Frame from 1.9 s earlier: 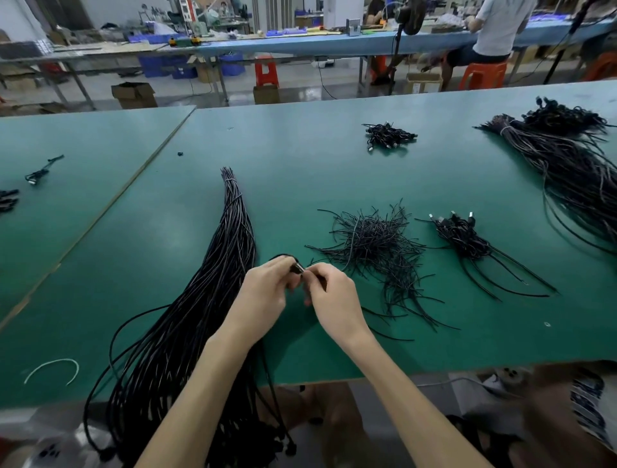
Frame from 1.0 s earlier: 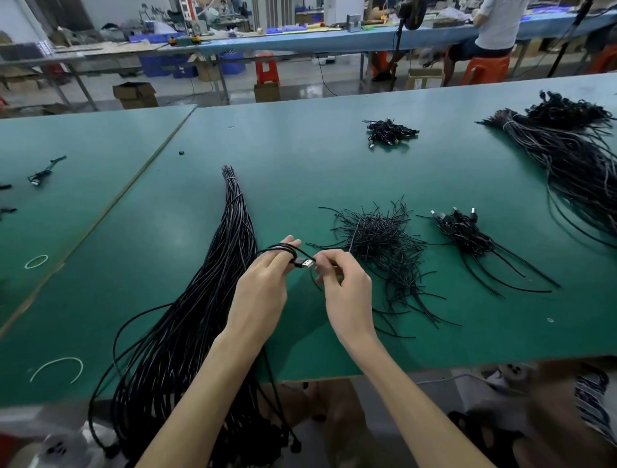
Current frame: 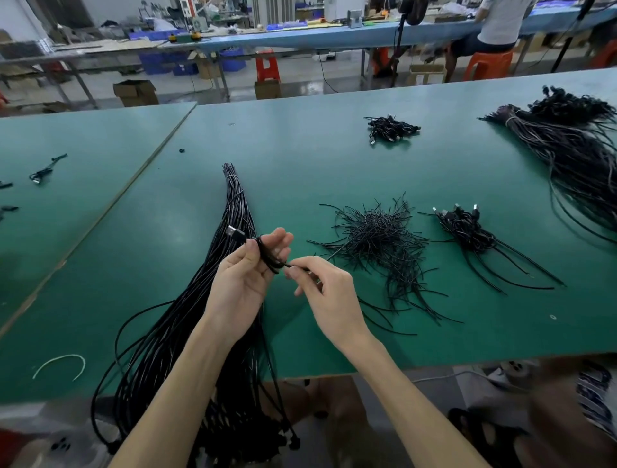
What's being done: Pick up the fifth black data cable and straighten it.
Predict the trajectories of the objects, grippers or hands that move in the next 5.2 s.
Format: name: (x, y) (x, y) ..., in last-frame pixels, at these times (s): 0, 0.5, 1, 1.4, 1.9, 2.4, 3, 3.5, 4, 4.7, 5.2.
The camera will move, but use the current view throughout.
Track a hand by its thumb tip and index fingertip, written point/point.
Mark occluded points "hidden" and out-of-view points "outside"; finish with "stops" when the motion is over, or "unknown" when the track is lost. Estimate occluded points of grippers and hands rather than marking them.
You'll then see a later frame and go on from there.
black USB data cable: (270, 258) (277, 259) (266, 258) (285, 256) (267, 264) (274, 266) (282, 260) (291, 255) (287, 260) (286, 258) (283, 262)
left hand: (256, 239)/(279, 236) (268, 269)/(250, 265) (252, 247)/(245, 255) (275, 249)/(282, 263) (255, 244)/(268, 251) (266, 249)/(279, 249) (282, 253)/(300, 254) (285, 256)/(290, 255) (290, 259)/(288, 256) (290, 265)/(289, 247) (282, 264)/(283, 255)
right hand: (291, 270)/(288, 272) (299, 276)/(301, 270) (300, 269)/(302, 258) (295, 265)/(292, 254) (293, 274)/(290, 274) (294, 272)/(296, 262) (284, 279)/(286, 265) (287, 275)/(295, 245) (293, 274)/(290, 250) (310, 285)/(301, 247) (293, 271)/(294, 248)

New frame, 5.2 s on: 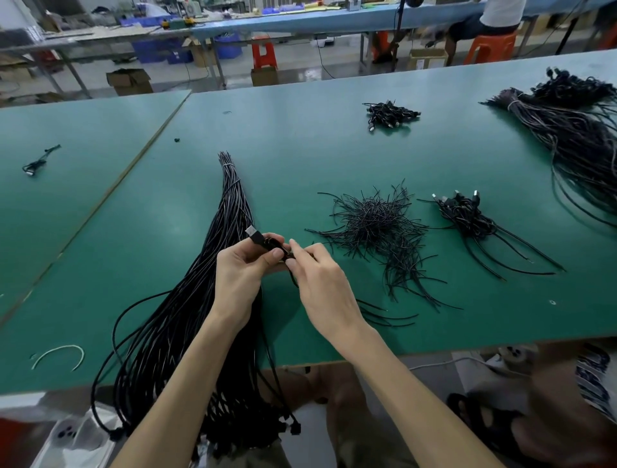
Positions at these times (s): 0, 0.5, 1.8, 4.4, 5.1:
black USB data cable: (281, 251) (288, 257) (278, 252) (307, 245) (295, 243)
black twist tie: hidden hidden hidden (319, 241) (299, 249)
left hand: (279, 253)/(281, 243) (282, 252)/(282, 242) (283, 251)/(283, 249) (329, 245)/(324, 239) (294, 257)/(304, 238)
right hand: (290, 259)/(291, 236) (289, 266)/(294, 283) (288, 261)/(289, 277) (301, 252)/(316, 273) (297, 254)/(313, 271)

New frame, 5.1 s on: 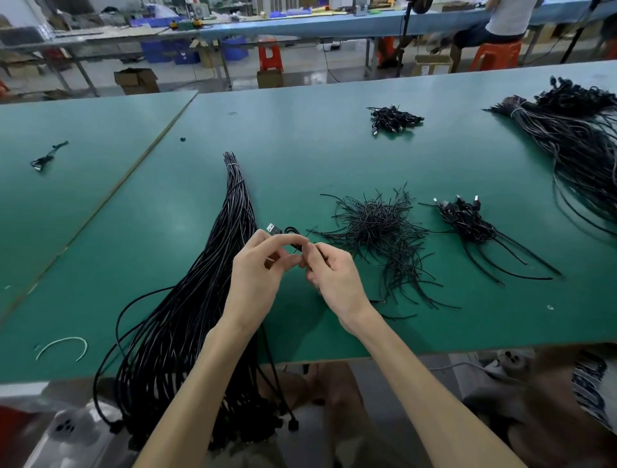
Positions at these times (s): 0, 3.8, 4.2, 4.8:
black USB data cable: (297, 242) (297, 244) (295, 244) (294, 261)
black twist tie: (301, 248) (298, 253) (297, 251) (299, 261)
left hand: (295, 257)/(306, 238) (294, 253)/(297, 257) (294, 251)/(296, 259) (297, 265)/(298, 277)

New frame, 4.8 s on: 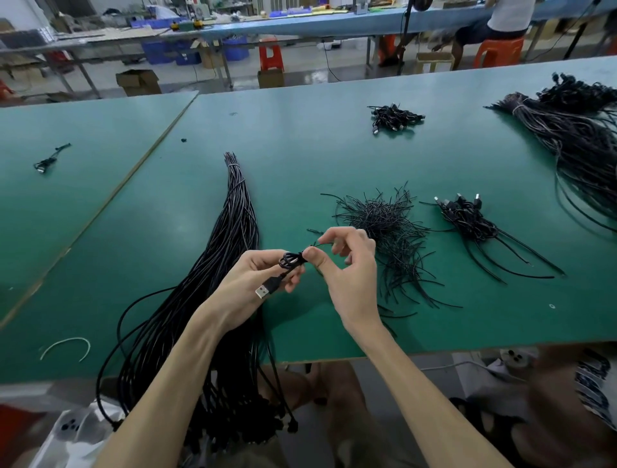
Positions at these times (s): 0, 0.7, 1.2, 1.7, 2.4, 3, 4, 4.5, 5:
black USB data cable: (294, 261) (305, 274) (309, 271) (303, 260) (290, 246) (304, 255) (281, 235) (313, 263) (293, 251)
black twist tie: (300, 261) (304, 267) (305, 268) (300, 257) (289, 245) (298, 253) (278, 236) (310, 263) (289, 249)
left hand: (297, 264)/(299, 277) (302, 268)/(309, 268) (305, 266)/(308, 268) (296, 257)/(301, 263) (283, 245)/(287, 248) (291, 253)/(293, 258) (272, 239)/(275, 240) (304, 265)/(306, 261) (283, 249)/(289, 250)
right hand: (304, 247)/(320, 247) (307, 241)/(310, 264) (307, 246)/(308, 249) (304, 253)/(306, 245) (302, 248)/(303, 251) (313, 236)/(300, 269) (305, 244)/(299, 271) (330, 229)/(296, 247) (318, 235)/(288, 254)

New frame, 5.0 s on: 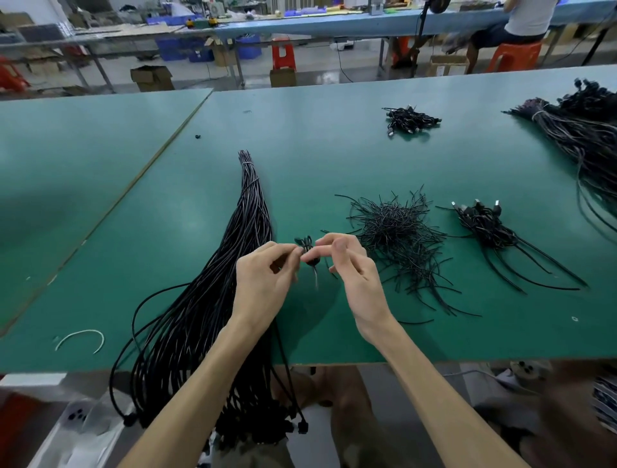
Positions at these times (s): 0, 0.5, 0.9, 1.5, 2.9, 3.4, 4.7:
black USB data cable: (308, 252) (300, 239) (308, 260) (306, 269) (319, 274) (301, 261) (300, 255)
black twist tie: (304, 250) (297, 243) (304, 259) (302, 267) hidden hidden (299, 257)
left hand: (298, 250)/(304, 251) (291, 245)/(294, 249) (285, 271)/(292, 271) (282, 269)/(292, 271) (291, 276)/(309, 276) (275, 265)/(286, 264) (301, 255)/(304, 259)
right hand: (336, 237)/(304, 255) (320, 246)/(297, 262) (326, 242)/(304, 261) (334, 239)/(303, 244) (310, 258)/(300, 243) (309, 272)/(288, 273) (305, 276)/(304, 275)

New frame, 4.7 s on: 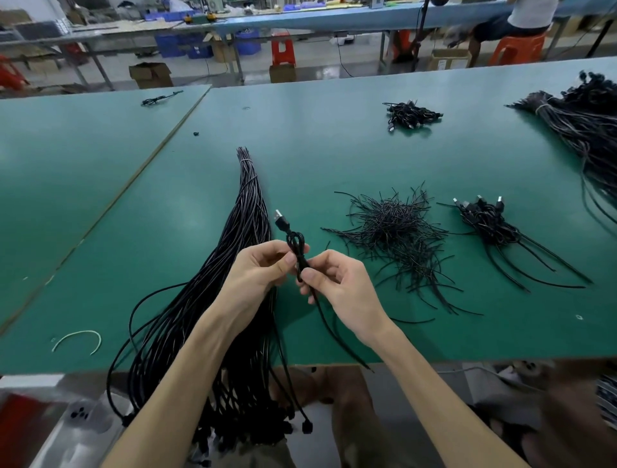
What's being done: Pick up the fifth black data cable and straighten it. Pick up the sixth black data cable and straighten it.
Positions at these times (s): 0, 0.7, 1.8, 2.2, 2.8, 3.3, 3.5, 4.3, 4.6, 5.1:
black USB data cable: (299, 254) (293, 263) (462, 220) (472, 221) (489, 224) stops
black USB data cable: hidden hidden hidden hidden hidden hidden (252, 237) (319, 251) (340, 254) (324, 260)
left hand: (300, 254)/(303, 258) (304, 269)/(296, 255) (469, 213)/(455, 220) unknown

